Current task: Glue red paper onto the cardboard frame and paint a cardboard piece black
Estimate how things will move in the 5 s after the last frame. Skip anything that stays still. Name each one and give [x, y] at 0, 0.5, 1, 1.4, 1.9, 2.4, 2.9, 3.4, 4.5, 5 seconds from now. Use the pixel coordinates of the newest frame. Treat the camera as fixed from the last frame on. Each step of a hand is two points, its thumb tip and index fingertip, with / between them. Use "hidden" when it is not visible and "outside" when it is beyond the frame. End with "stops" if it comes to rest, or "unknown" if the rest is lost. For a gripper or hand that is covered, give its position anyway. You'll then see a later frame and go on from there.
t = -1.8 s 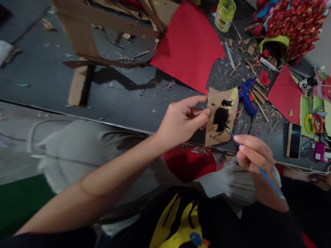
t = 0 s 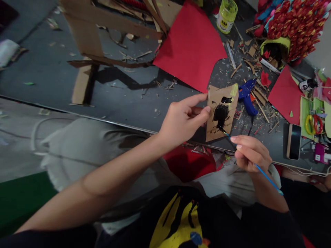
small cardboard piece with black paint: [221, 112] [227, 125] [223, 117] [221, 109] [226, 124] [220, 111] [225, 121] [221, 110] [222, 114] [224, 118]
thin blue paintbrush: [252, 162] [265, 158] [255, 158] [255, 160] [262, 158] [254, 159] [266, 156] [260, 152] [264, 157] [270, 158]
left hand: [209, 109]/[213, 98] [217, 122]/[221, 110] [214, 113]/[217, 102] [207, 106]/[212, 95] [217, 119]/[222, 109] [207, 105]/[211, 96] [216, 116]/[220, 104] [210, 104]/[213, 96] [209, 108]/[215, 97] [212, 112]/[217, 102]
right hand: [235, 153]/[235, 153] [248, 149]/[247, 145] [238, 150]/[238, 149] [238, 152]/[238, 152] [247, 149]/[246, 147] [238, 151]/[236, 151] [248, 148]/[249, 144] [245, 148]/[245, 145] [249, 152]/[246, 150] [253, 151]/[250, 147]

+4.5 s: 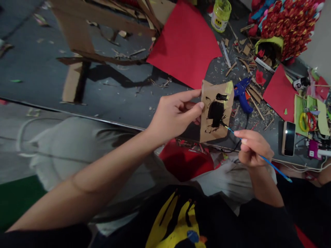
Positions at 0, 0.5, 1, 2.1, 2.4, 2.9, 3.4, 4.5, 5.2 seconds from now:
small cardboard piece with black paint: [216, 111] [219, 115] [221, 122] [222, 123] [223, 123] [217, 110] [221, 117] [216, 107] [222, 120]
thin blue paintbrush: [257, 152] [263, 152] [268, 151] [264, 154] [259, 160] [252, 158] [254, 158] [248, 160] [257, 157]
left hand: [203, 105]/[209, 95] [207, 109]/[211, 99] [211, 116]/[215, 105] [212, 119]/[215, 109] [213, 118]/[217, 106] [205, 104]/[208, 96] [209, 116]/[212, 105] [203, 102]/[206, 92] [211, 117]/[217, 104]
right hand: [242, 147]/[240, 145] [246, 146]/[244, 142] [252, 147]/[251, 143] [245, 147]/[245, 143] [242, 153]/[242, 151] [234, 153]/[233, 152] [237, 153]/[236, 149] [232, 156]/[231, 156] [241, 154]/[240, 150]

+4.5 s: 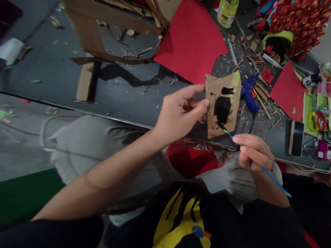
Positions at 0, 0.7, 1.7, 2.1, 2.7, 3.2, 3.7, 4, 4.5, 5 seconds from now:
small cardboard piece with black paint: [222, 105] [229, 119] [229, 115] [230, 118] [223, 105] [219, 100] [228, 116] [228, 113] [222, 104] [229, 118]
thin blue paintbrush: [255, 161] [265, 158] [261, 159] [270, 152] [259, 157] [266, 148] [276, 151] [273, 154] [264, 153] [271, 152]
left hand: [210, 101]/[212, 91] [217, 115]/[223, 103] [215, 113]/[219, 102] [216, 117]/[220, 104] [208, 101]/[213, 88] [205, 94]/[208, 82] [216, 115]/[221, 104] [215, 112]/[219, 98] [208, 101]/[212, 87] [217, 112]/[222, 99]
right hand: [239, 156]/[238, 156] [249, 154]/[248, 150] [244, 155]/[243, 152] [255, 149]/[255, 144] [242, 154]/[240, 152] [253, 148]/[249, 144] [259, 148]/[259, 142] [258, 153]/[258, 146] [248, 150]/[245, 146] [255, 150]/[258, 143]

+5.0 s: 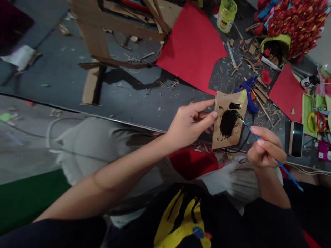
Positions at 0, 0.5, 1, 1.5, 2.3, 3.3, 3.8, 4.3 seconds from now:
small cardboard piece with black paint: [229, 119] [224, 111] [228, 118] [228, 115] [225, 111] [226, 113] [226, 111] [224, 107]
thin blue paintbrush: [269, 152] [269, 159] [264, 157] [273, 162] [261, 167] [279, 160] [259, 164] [279, 164]
left hand: [217, 114]/[222, 101] [211, 105]/[214, 92] [217, 112]/[220, 101] [215, 109]/[218, 98] [212, 106]/[215, 94] [213, 106]/[217, 96] [214, 104]/[217, 95] [210, 101]/[213, 91]
right hand: [254, 150]/[256, 143] [253, 156]/[252, 152] [245, 152]/[246, 148] [257, 158]/[255, 153] [241, 160]/[239, 160] [256, 161]/[257, 153] [239, 159]/[243, 158] [252, 158]/[255, 151]

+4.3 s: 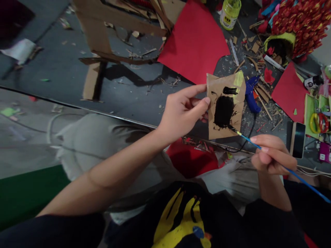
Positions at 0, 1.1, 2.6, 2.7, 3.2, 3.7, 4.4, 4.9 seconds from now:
small cardboard piece with black paint: [226, 106] [225, 108] [226, 119] [227, 119] [224, 110] [224, 105] [224, 106] [225, 110]
thin blue paintbrush: [281, 165] [269, 159] [285, 144] [287, 150] [262, 161] [269, 169] [263, 163] [275, 155]
left hand: [211, 99]/[216, 89] [213, 100]/[216, 90] [216, 110]/[222, 102] [217, 109]/[222, 101] [210, 101]/[215, 93] [208, 97]/[213, 87] [208, 98]/[212, 88] [211, 103]/[216, 92]
right hand: [254, 159]/[257, 152] [248, 154]/[250, 150] [273, 142]/[273, 136] [275, 148]/[276, 139] [243, 151]/[246, 155] [246, 161]/[249, 162] [246, 154]/[247, 157] [256, 151]/[255, 146]

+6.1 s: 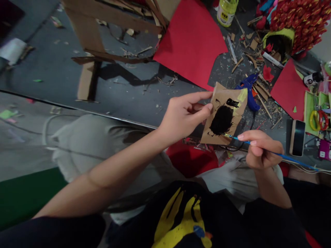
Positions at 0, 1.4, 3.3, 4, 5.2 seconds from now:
small cardboard piece with black paint: [224, 115] [226, 120] [227, 120] stops
thin blue paintbrush: [270, 152] hidden hidden [275, 157] [273, 162]
left hand: [211, 106]/[216, 97] [215, 111]/[221, 101] [216, 114]/[220, 104] stops

